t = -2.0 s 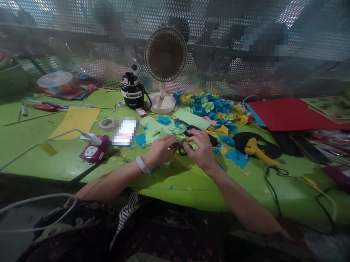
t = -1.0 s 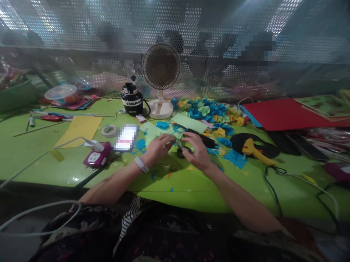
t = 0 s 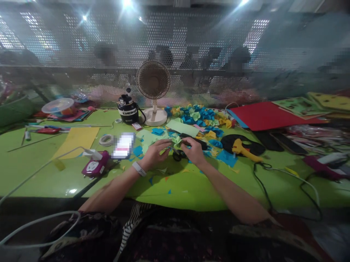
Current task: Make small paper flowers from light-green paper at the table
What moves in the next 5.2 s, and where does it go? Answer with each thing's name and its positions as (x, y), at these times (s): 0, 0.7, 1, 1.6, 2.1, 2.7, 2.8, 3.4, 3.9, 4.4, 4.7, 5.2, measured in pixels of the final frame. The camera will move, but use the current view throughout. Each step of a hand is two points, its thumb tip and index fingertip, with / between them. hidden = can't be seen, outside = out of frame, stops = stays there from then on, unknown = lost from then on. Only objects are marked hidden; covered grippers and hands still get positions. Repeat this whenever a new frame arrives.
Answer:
small light-green paper flower: (176, 142) (172, 144) (172, 146) (172, 146) (172, 149) (175, 137) (173, 134) (168, 135) hidden hidden hidden hidden
small blue paper square: (158, 132) (158, 132) (158, 132) (158, 132) (158, 132) (158, 132) (158, 132) (158, 132) (154, 132) (158, 131) (163, 124) (157, 133)
left hand: (169, 149)/(172, 145) (165, 147)/(166, 149) (164, 149)/(164, 151) (165, 150)/(170, 143) (167, 151)/(173, 146) (174, 158)/(180, 154) (174, 157)/(179, 154) (176, 161)/(180, 159) (176, 165)/(180, 164) (176, 165)/(181, 164) (175, 161)/(179, 161) (176, 164)/(180, 163)
right hand: (181, 144)/(180, 143) (178, 146)/(175, 146) (178, 147)/(176, 147) (177, 150)/(174, 151) (178, 151)/(175, 152) (180, 136)/(179, 138) (179, 134)/(177, 135) (171, 134)/(171, 135) (151, 140)/(147, 137) (161, 133)/(160, 133) (169, 123)/(167, 124) (188, 130)/(190, 125)

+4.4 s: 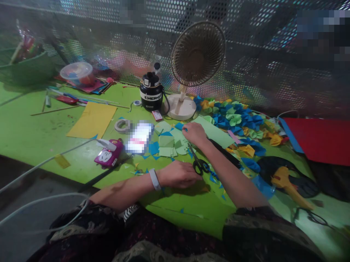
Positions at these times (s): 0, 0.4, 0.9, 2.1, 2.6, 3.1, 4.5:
light-green paper sheet: (215, 133) (215, 133) (212, 130) (191, 156) (197, 158) (198, 157) (199, 168)
small blue paper square: (180, 127) (190, 122) (181, 132) stops
left hand: (196, 182)/(201, 181) (196, 177)/(200, 176) (197, 181)/(201, 180) (198, 157)/(196, 154) (201, 167)/(201, 160) (202, 168)/(198, 159) (204, 172)/(199, 161)
right hand: (183, 130)/(182, 129) (197, 122)/(194, 122) (218, 136)/(221, 128) (199, 173)/(197, 174) (201, 170)/(203, 174) (195, 176)/(190, 173) (207, 165)/(209, 167)

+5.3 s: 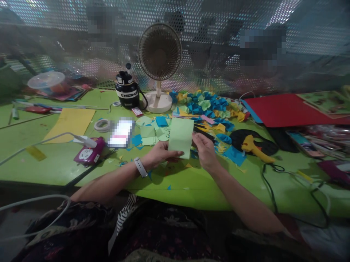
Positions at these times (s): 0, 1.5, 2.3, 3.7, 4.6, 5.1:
light-green paper sheet: (181, 138) (178, 131) (178, 135) (184, 137) (177, 134) (187, 126)
left hand: (184, 154)/(183, 150) (182, 149)/(181, 148) (179, 144)/(176, 141) (178, 144)/(172, 127) (178, 145)/(168, 124) (166, 124)/(164, 118)
right hand: (192, 134)/(192, 144) (182, 141)/(185, 147) (180, 144)/(182, 147) (181, 148)/(183, 150) (186, 147)/(186, 148) (194, 142)/(194, 142)

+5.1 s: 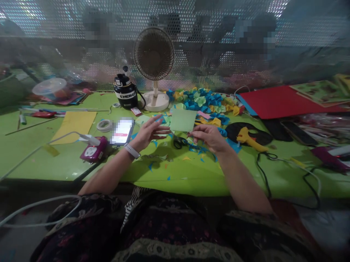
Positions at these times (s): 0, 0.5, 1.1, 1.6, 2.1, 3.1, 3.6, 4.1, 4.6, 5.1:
light-green paper sheet: (183, 121) (166, 128) (169, 133) (165, 131) (166, 129) (166, 125) (165, 124) (165, 124) (162, 118) (163, 119)
yellow and black utility knife: (193, 122) (193, 122) (193, 122) (193, 122) (193, 122) (190, 115) (196, 119) (197, 119) (197, 125) (200, 124)
left hand: (164, 120)/(162, 115) (165, 126)/(161, 116) (169, 132)/(165, 121) (166, 126)/(160, 115) unknown
right hand: (190, 135)/(190, 135) (195, 148)/(190, 142) (218, 136)/(215, 132) (215, 136)/(212, 135) (209, 117)/(207, 118) (200, 120)/(200, 114) (211, 123)/(209, 121) (210, 123)/(210, 122) (207, 127)/(206, 126) (198, 124)/(203, 125)

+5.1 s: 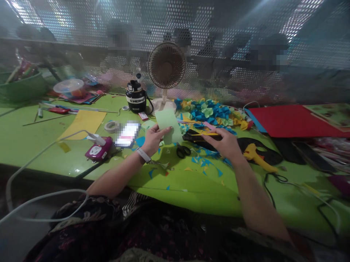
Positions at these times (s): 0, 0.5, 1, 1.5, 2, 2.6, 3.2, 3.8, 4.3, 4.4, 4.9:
yellow and black utility knife: (206, 137) (207, 137) (207, 137) (207, 137) (206, 137) (205, 138) (201, 138) (198, 139) (198, 141) (198, 141) (194, 149)
left hand: (172, 128)/(169, 124) (170, 126)/(169, 126) (175, 135)/(171, 127) (172, 128)/(171, 127) (172, 127)/(171, 126) (170, 126)/(170, 125) (168, 125)/(168, 124) (168, 125)/(168, 124) (172, 127)/(171, 126) stops
right hand: (203, 135)/(208, 136) (204, 135)/(209, 135) (204, 134)/(209, 136) (204, 134)/(209, 136) (204, 134)/(208, 135) (202, 137)/(207, 139) (200, 136)/(204, 138) (196, 138)/(200, 139) (196, 139)/(200, 140) (196, 140)/(199, 140) (196, 146)/(200, 147)

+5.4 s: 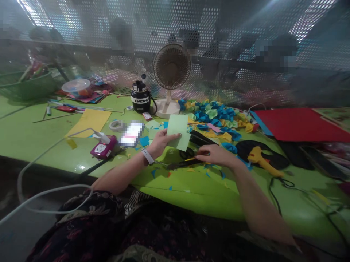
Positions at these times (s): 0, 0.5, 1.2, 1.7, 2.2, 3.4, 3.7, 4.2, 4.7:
light-green paper sheet: (178, 132) (185, 139) (181, 134) (185, 137) (187, 137) (190, 143) (190, 143) (187, 139) (186, 139)
left hand: (181, 134)/(179, 131) (182, 134)/(178, 141) (179, 131)/(175, 133) (182, 135)/(182, 136) (187, 142)/(186, 138) (192, 148)/(190, 148) (193, 148)/(190, 149) (190, 146)/(188, 145) (189, 151)/(186, 142)
right hand: (195, 156)/(199, 159) (191, 148)/(197, 152) (199, 144)/(195, 131) (193, 144)/(192, 149) (192, 144)/(196, 151) (197, 139)/(202, 146) (197, 139)/(201, 145) (189, 145)/(194, 151) (187, 151)/(192, 154)

